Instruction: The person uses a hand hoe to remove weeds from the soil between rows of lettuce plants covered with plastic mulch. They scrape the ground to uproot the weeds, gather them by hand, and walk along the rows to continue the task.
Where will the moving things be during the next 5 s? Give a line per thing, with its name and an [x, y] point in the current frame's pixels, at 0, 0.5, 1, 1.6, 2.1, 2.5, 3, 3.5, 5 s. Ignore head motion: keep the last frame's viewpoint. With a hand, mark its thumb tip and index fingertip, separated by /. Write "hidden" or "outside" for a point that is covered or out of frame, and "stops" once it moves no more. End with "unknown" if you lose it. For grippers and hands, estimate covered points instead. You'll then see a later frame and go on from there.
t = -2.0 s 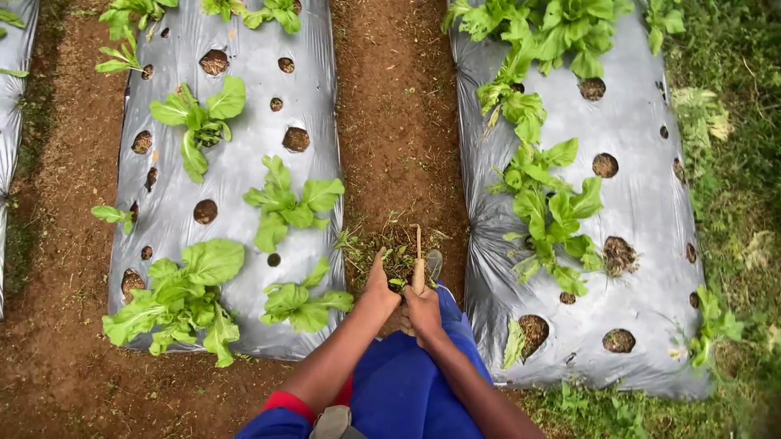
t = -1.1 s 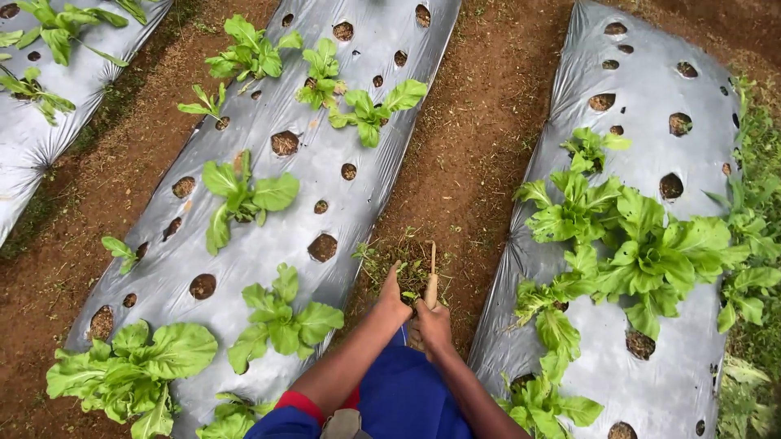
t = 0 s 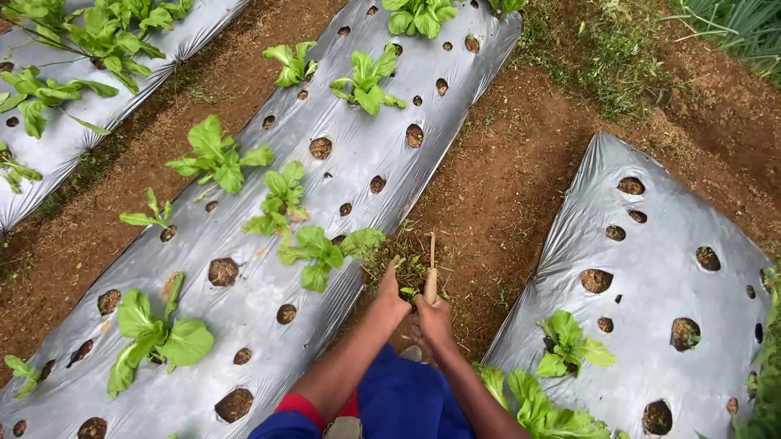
hand hoe with wooden handle: [432, 265] [501, 149] [549, 65] outside outside outside outside outside outside
bunch of uprooted weeds with soil: [406, 265] [469, 162] [513, 88] [579, 18] outside outside outside outside hidden
left hand: [400, 253]/[403, 278] [476, 139]/[486, 151] [525, 45]/[525, 73] outside outside outside outside outside outside
right hand: [417, 298]/[421, 303] [489, 172]/[486, 179] [532, 85]/[536, 89] [609, 4]/[611, 6] outside outside outside outside outside

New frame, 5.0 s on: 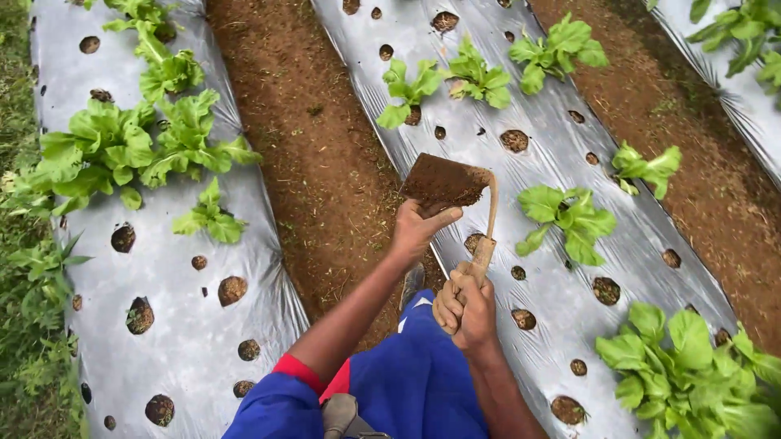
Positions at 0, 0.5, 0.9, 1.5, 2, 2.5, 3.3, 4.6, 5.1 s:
hand hoe with wooden handle: [478, 207] [366, 86] [284, 15] outside outside outside outside outside outside
left hand: [458, 212]/[446, 197] [360, 80]/[346, 110] [284, 22]/[279, 45] outside [201, 37]/[202, 37] outside outside outside outside
right hand: [451, 271]/[461, 290] [369, 134]/[377, 138] [288, 52]/[297, 56] outside outside outside outside outside outside

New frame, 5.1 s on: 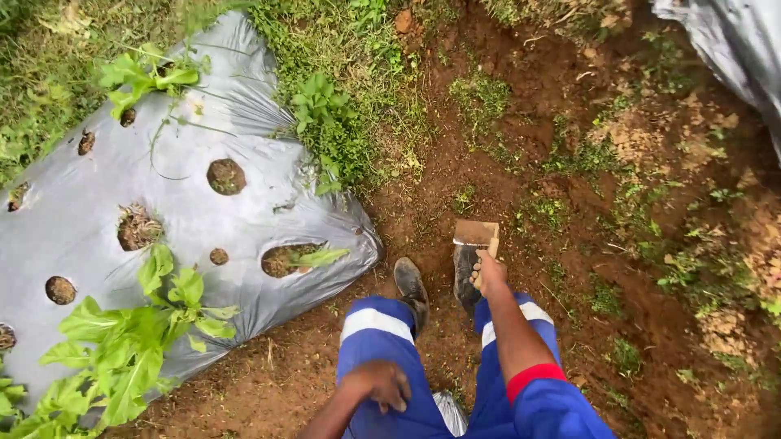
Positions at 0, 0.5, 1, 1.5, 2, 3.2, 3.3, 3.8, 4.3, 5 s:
hand hoe with wooden handle: [486, 243] [462, 222] [436, 131] [415, 129] [437, 121] [439, 114] [438, 122] [434, 135] [431, 126] [432, 133]
left hand: [401, 410]/[409, 403] [407, 214]/[402, 200] [395, 218]/[393, 199] [401, 225]/[396, 217] [395, 204]/[393, 196] [439, 171]/[433, 152] [437, 169]/[433, 150] [439, 166]/[432, 145] stops
right hand: [476, 250]/[480, 260] [438, 218]/[431, 224] [421, 152]/[422, 154] [408, 157]/[407, 159] [440, 140]/[440, 146] [441, 136]/[442, 140] [441, 144]/[442, 148] [441, 145]/[443, 160] [437, 133]/[440, 149] [439, 145]/[441, 160]

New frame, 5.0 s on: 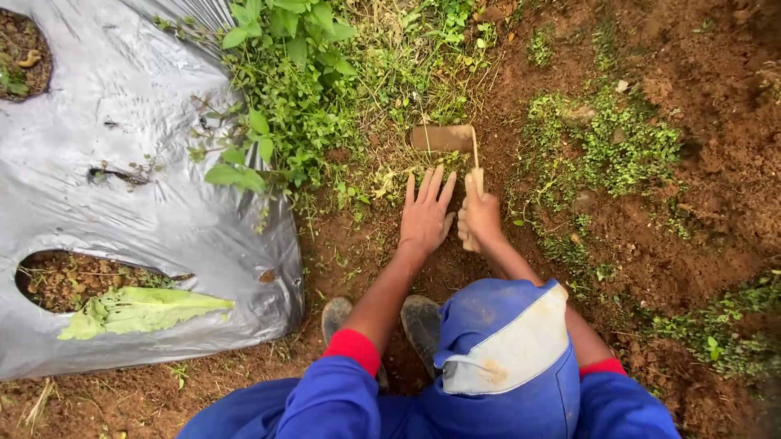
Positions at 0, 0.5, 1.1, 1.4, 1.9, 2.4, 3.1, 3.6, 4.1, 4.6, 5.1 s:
hand hoe with wooden handle: [465, 154] [474, 179] [472, 157] [474, 145] [470, 160] [456, 147] [451, 186] [476, 201] [431, 217] [410, 211] [411, 205]
left hand: [454, 213]/[455, 174] [459, 216]/[458, 179] [457, 222]/[455, 192] [454, 224]/[455, 196] [452, 224]/[453, 196] [450, 225]/[454, 193] [427, 209]/[446, 183] [411, 216]/[447, 201] [425, 225]/[444, 195] [410, 214]/[428, 185] [416, 212]/[423, 181]
right hand: [467, 179]/[461, 206] [475, 206]/[467, 231] [476, 180]/[469, 208] [481, 163]/[475, 191] [473, 183]/[467, 210] [467, 166]/[471, 196] [446, 205]/[424, 227] [464, 221]/[437, 235] [419, 229]/[400, 248] [401, 222]/[389, 246] [403, 220]/[390, 243]

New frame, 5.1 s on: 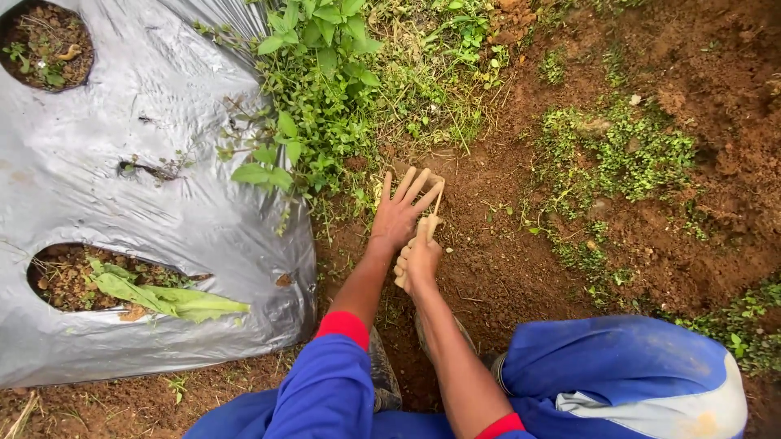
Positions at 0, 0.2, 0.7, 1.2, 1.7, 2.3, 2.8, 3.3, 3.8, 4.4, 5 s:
hand hoe with wooden handle: [433, 205] [467, 158] [448, 177] [444, 177] [437, 164] [494, 93] [487, 106] [477, 122] [514, 100] [484, 128] [458, 158]
left hand: [432, 217]/[442, 184] [421, 222]/[426, 182] [414, 218]/[424, 174] [413, 217]/[422, 174] [414, 213]/[420, 170] [440, 205]/[422, 167] [436, 206]/[423, 168] [419, 214]/[423, 169] [442, 203]/[423, 163] [422, 210]/[421, 166] [402, 203]/[426, 164]
right hand: [425, 220]/[412, 243] [459, 179]/[440, 197] [446, 194]/[435, 220] [443, 194]/[430, 217] [439, 177]/[429, 202] [490, 109]/[476, 128] [480, 126]/[467, 144] [470, 142]/[455, 158] [505, 119]/[484, 135] [472, 145]/[456, 159] [448, 179]/[436, 197]

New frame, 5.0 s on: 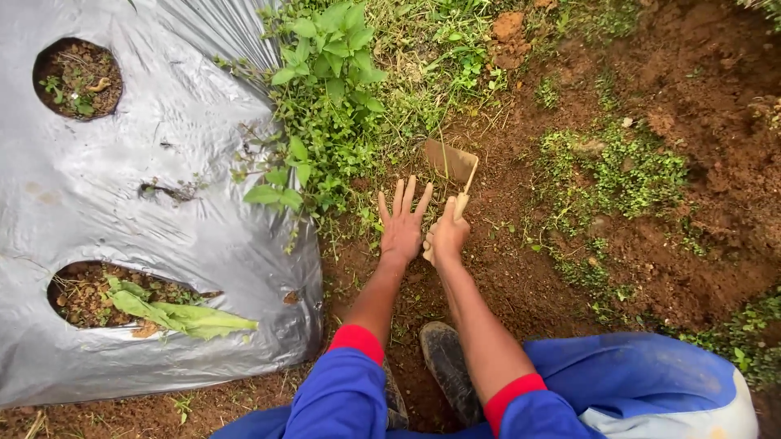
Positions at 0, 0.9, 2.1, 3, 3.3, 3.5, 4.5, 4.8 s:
hand hoe with wooden handle: [461, 178] [512, 135] [498, 138] [461, 203] [465, 194] [523, 145] [439, 206] [514, 169]
left hand: [408, 222]/[431, 184] [433, 229]/[436, 193] [425, 229]/[437, 190] [409, 223]/[444, 187] [415, 228]/[439, 203] [415, 232]/[439, 205] [431, 223]/[436, 201] [421, 233]/[432, 204]
right hand: [452, 198]/[440, 216] [497, 157]/[479, 167] [491, 154]/[472, 171] [448, 229]/[433, 246] [458, 215]/[441, 235] [504, 166]/[484, 179] [435, 222]/[424, 243] [490, 182]/[478, 196]

